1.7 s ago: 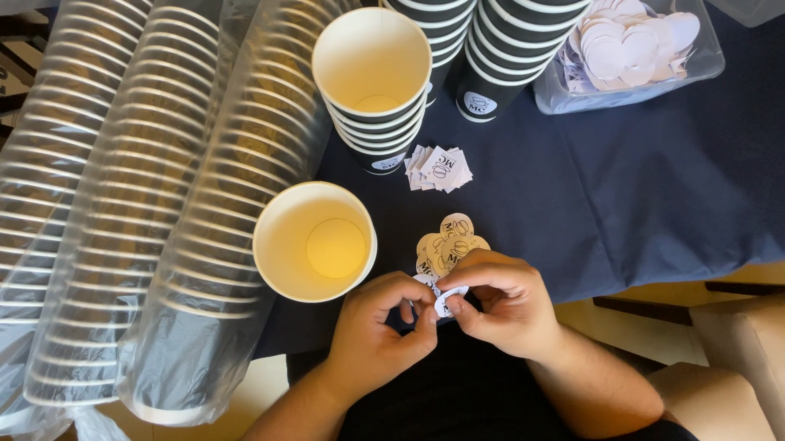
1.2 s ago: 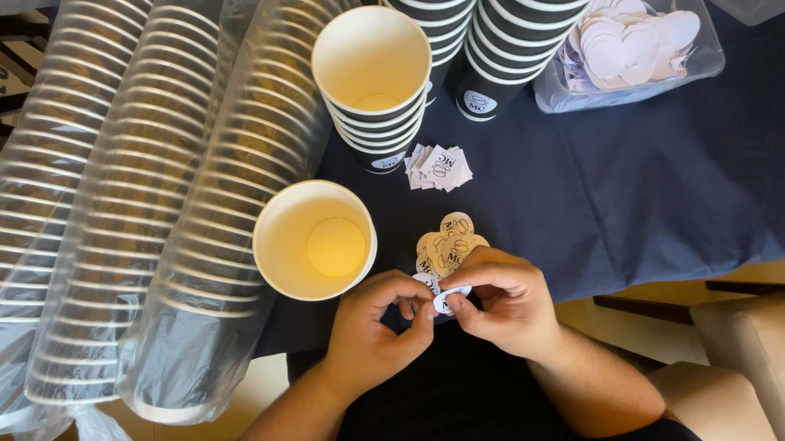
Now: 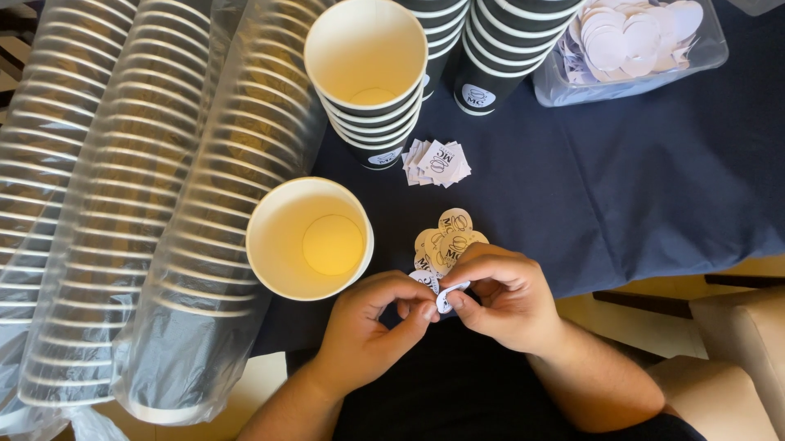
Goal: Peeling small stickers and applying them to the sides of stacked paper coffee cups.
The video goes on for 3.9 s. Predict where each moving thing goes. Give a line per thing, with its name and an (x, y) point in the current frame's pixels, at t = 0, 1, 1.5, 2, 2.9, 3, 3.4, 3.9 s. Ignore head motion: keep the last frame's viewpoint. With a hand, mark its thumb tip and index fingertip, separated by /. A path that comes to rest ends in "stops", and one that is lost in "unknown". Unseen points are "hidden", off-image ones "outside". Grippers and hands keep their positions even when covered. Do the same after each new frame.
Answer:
round white logo sticker: (450, 296) (444, 302) (443, 303) (442, 303) (445, 299) (442, 301) (443, 317) (444, 317)
left hand: (430, 305)/(434, 312) (429, 309)/(430, 310) (429, 309)/(430, 310) (428, 307)/(429, 308) (427, 306)/(428, 302) (429, 303)/(421, 303) (434, 309)/(428, 311) (433, 310)/(429, 309)
right hand: (449, 299)/(444, 282) (446, 299)/(445, 288) (446, 300)/(447, 289) (446, 299)/(447, 288) (445, 298)/(449, 287) (446, 300)/(452, 292) (447, 327)/(454, 323) (449, 327)/(457, 322)

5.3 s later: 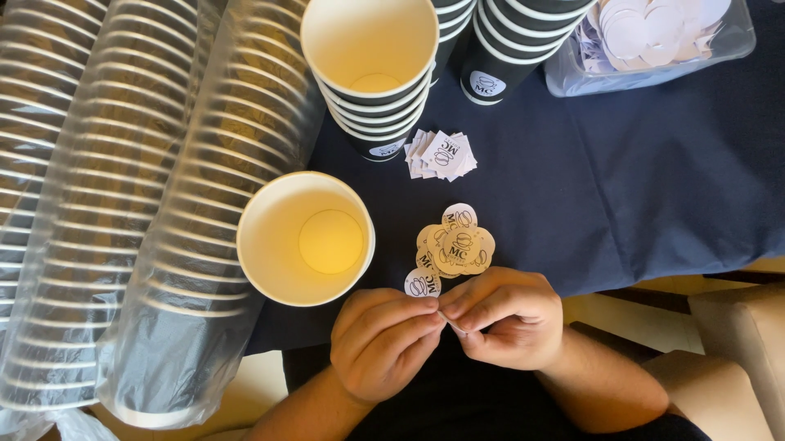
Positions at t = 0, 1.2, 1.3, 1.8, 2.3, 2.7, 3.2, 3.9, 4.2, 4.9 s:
round white logo sticker: (451, 323) (449, 322) (449, 322) (450, 322) (448, 322) (445, 321) (446, 320) (457, 304) stops
right hand: (453, 333)/(463, 325) (452, 334)/(464, 327) (452, 334)/(464, 327) (450, 332)/(463, 325) (449, 331)/(461, 327) (449, 335)/(458, 327) (447, 329)/(456, 321) (454, 310)/(455, 280) (450, 310)/(455, 289) (451, 316)/(451, 291)

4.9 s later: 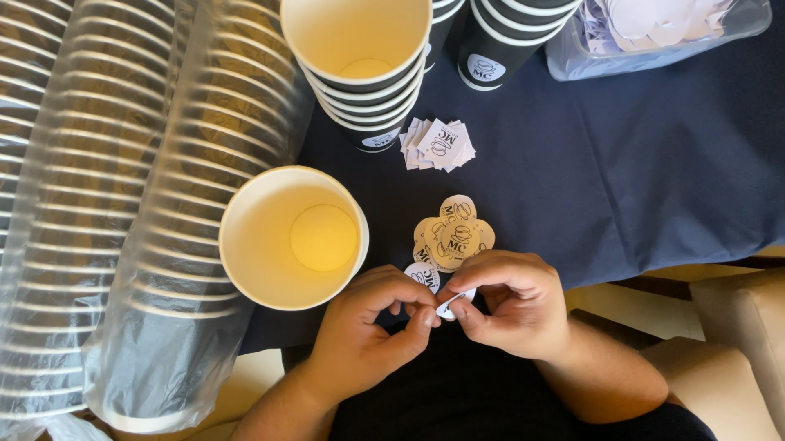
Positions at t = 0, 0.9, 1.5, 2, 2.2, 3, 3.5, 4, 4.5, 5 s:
round white logo sticker: (454, 304) (441, 297) (443, 293) (439, 297) (432, 299) (437, 299) (474, 262) (528, 268) (481, 264) (460, 298)
round white sticker backing paper: hidden hidden hidden hidden hidden hidden (426, 276) (438, 233) stops
black paper coffee cup: hidden hidden hidden hidden hidden hidden hidden hidden (355, 265) (356, 316)
short stack of black paper cups: (294, 238) (294, 238) (294, 238) (294, 238) (294, 238) (294, 238) (294, 238) (294, 238) (280, 210) (371, 230)
left hand: (431, 311)/(430, 315) (425, 314)/(427, 313) (431, 310)/(435, 309) (429, 314)/(424, 315) (427, 313)/(422, 310) (427, 306)/(424, 312) (410, 305)/(409, 302) (373, 332)/(355, 328) (334, 302)/(330, 238) (319, 317)/(364, 236)
right hand: (449, 311)/(449, 286) (441, 301)/(428, 265) (446, 296)/(429, 257) (443, 301)/(426, 262) (448, 303)/(413, 260) (457, 324)/(444, 290) (495, 255)/(489, 243) (552, 250)/(527, 260) (501, 264)/(482, 252) (483, 300)/(471, 299)

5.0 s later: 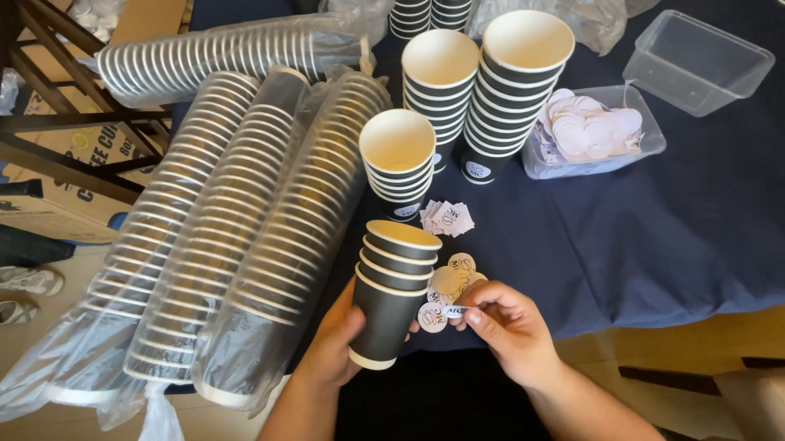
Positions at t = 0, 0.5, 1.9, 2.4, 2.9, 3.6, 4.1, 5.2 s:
round white logo sticker: (456, 311) (402, 323) (382, 322) (399, 363) (394, 405) (394, 263) (395, 166) hidden
round white sticker backing paper: (448, 281) (448, 281) (448, 281) (448, 281) (448, 281) (448, 281) (448, 281) (480, 256)
black paper coffee cup: (384, 322) (384, 310) (378, 309) (407, 339) (396, 365) (435, 249) (392, 131) (400, 137)
short stack of black paper cups: (399, 256) (373, 248) (361, 250) (379, 289) (347, 338) (272, 374) (344, 296) (362, 270)
left hand: (362, 312)/(393, 272) (346, 297)/(380, 270) (379, 325)/(364, 268) (390, 364)/(380, 286) (367, 394)/(378, 313) (339, 370)/(289, 306) (383, 319)/(319, 264) (379, 348)/(337, 331)
right hand: (472, 312)/(465, 313) (418, 328)/(412, 300) (395, 323)/(412, 317) (407, 357)/(401, 280) outside/(383, 302) (428, 302)/(441, 208) (376, 188)/(419, 72) (478, 259)/(457, 261)

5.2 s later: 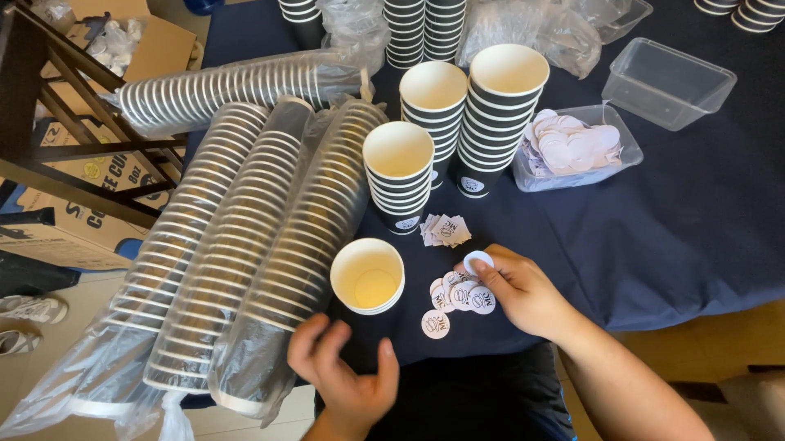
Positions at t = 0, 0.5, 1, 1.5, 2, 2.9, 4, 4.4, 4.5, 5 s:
round white sticker backing paper: (478, 262) (463, 215) hidden hidden hidden hidden hidden hidden hidden hidden
round white logo sticker: (482, 300) (482, 300) (482, 300) (490, 292) (466, 294) (462, 300) (477, 294) (470, 298) stops
right hand: (476, 263)/(457, 267) (468, 219)/(468, 210) (572, 151)/(576, 125) (484, 298)/(486, 278) (475, 303)/(467, 290) (463, 314)/(461, 298) (471, 315)/(471, 288) (474, 318)/(474, 312) stops

